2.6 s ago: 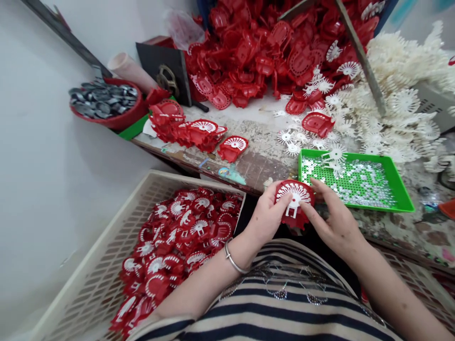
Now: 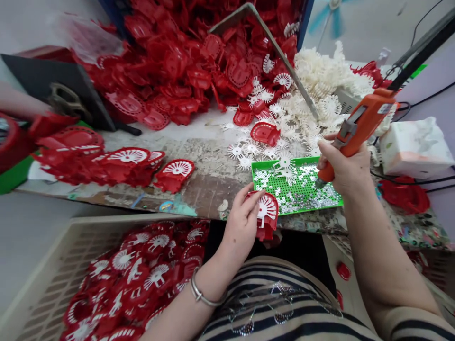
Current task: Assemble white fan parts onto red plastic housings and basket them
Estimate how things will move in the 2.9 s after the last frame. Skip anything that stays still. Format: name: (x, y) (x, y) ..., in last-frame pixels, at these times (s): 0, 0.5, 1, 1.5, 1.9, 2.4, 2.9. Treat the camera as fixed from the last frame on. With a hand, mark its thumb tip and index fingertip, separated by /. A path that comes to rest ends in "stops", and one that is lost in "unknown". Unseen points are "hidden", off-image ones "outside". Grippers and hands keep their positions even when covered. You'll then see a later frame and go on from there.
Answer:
orange electric screwdriver: (359, 128) (355, 124) (358, 125) (355, 137) (261, 162) (237, 168) (233, 174)
right hand: (318, 143)/(328, 140) (317, 139)/(327, 138) (321, 140)/(328, 140) (328, 133)/(338, 132) (263, 151)/(274, 152) (248, 152)/(259, 156) (243, 153)/(261, 156)

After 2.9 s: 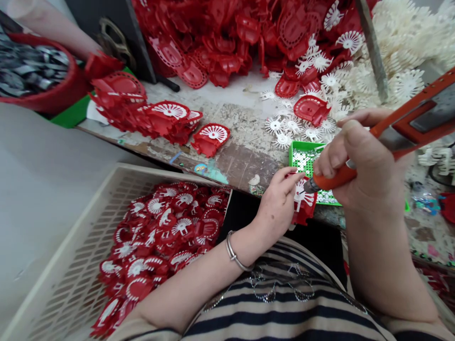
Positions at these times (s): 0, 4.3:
red housing with white fan pattern: (211, 138) (320, 195)
orange electric screwdriver: (409, 125) outside
left hand: (293, 185)/(308, 177) (300, 209)/(308, 209)
right hand: (336, 116)/(348, 127) (370, 209)/(365, 182)

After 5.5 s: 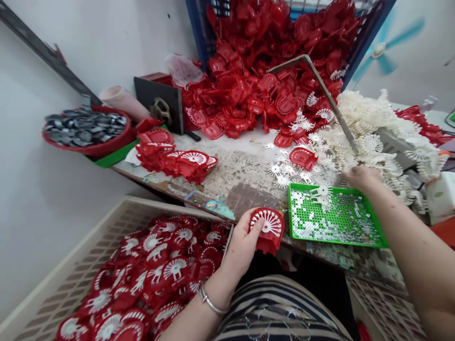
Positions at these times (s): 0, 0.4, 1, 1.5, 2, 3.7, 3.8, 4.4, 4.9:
red housing with white fan pattern: (267, 229) (264, 228) (278, 237) (282, 240) (280, 237) (293, 235) (294, 235) (293, 235) (298, 235)
white plastic fan part: hidden (318, 179) (313, 213) (281, 234) (281, 233) (294, 227) stops
orange electric screwdriver: (445, 230) (445, 230) (445, 230) (445, 230) (445, 230) outside outside (420, 179) (348, 160)
left hand: (265, 218)/(263, 211) (261, 216)/(260, 210) (270, 217)/(272, 216) (274, 221)/(278, 216) (275, 223)/(277, 218) (292, 221)/(290, 216) (292, 221)/(289, 216) (290, 221)/(288, 214) (288, 222)/(294, 211)
right hand: (339, 168)/(344, 171) (324, 181)/(328, 177) (312, 206)/(307, 198) (283, 231)/(281, 219) (278, 247)/(281, 218) (412, 206)/(430, 213) (407, 203)/(428, 213) (363, 185)/(373, 180) (308, 166)/(315, 166)

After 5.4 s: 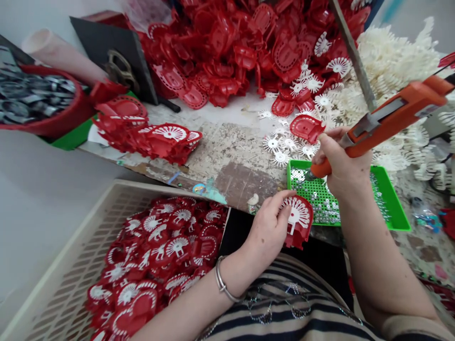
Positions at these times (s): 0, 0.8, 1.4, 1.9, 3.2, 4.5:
orange electric screwdriver: (377, 126) (381, 125) (403, 139) (401, 169) (392, 178) (360, 179)
right hand: (320, 136)/(327, 135) (320, 136)/(329, 137) (343, 132)/(358, 134) (324, 171)/(342, 165) (327, 173)/(341, 167) (309, 172)/(320, 176)

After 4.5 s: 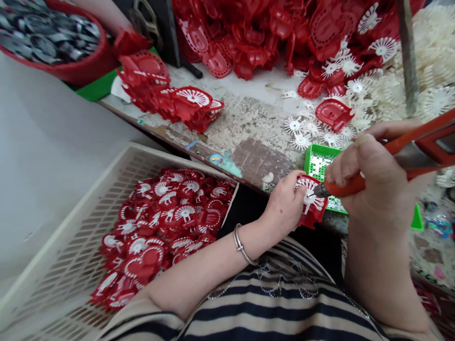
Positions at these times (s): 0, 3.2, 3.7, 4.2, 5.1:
red housing with white fan pattern: (311, 201) (182, 214) (149, 242) hidden hidden
white plastic fan part: (311, 195) (180, 208) (149, 237) hidden hidden
orange electric screwdriver: (416, 152) hidden outside outside hidden
bunch of red plastic housings: hidden hidden hidden outside (244, 14)
left hand: (303, 186)/(310, 178) (174, 206)/(174, 195) (216, 204)/(215, 192) (267, 144)/(274, 133) (254, 82)/(240, 71)

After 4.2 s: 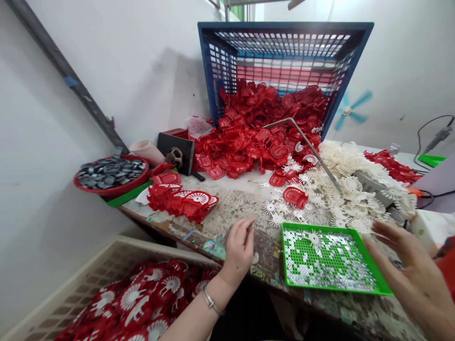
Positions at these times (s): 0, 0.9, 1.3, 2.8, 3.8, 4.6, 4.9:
bunch of red plastic housings: (257, 147) (234, 154) (238, 158) (258, 166) (252, 166) (256, 174) (259, 176)
white plastic fan part: (299, 147) (299, 147) (299, 147) (299, 147) (299, 147) (292, 170) (293, 170)
left hand: (250, 229)/(254, 220) (240, 183)/(231, 177) (240, 180)/(228, 177) (250, 178)/(236, 172) (237, 174)/(234, 173) (237, 176)/(236, 175) (241, 177)/(238, 175)
right hand: (367, 242)/(373, 224) (223, 151)/(229, 140) (229, 149)/(238, 143) (272, 146)/(277, 144) (259, 174)/(259, 179) (283, 168)/(287, 161) (290, 168)/(292, 163)

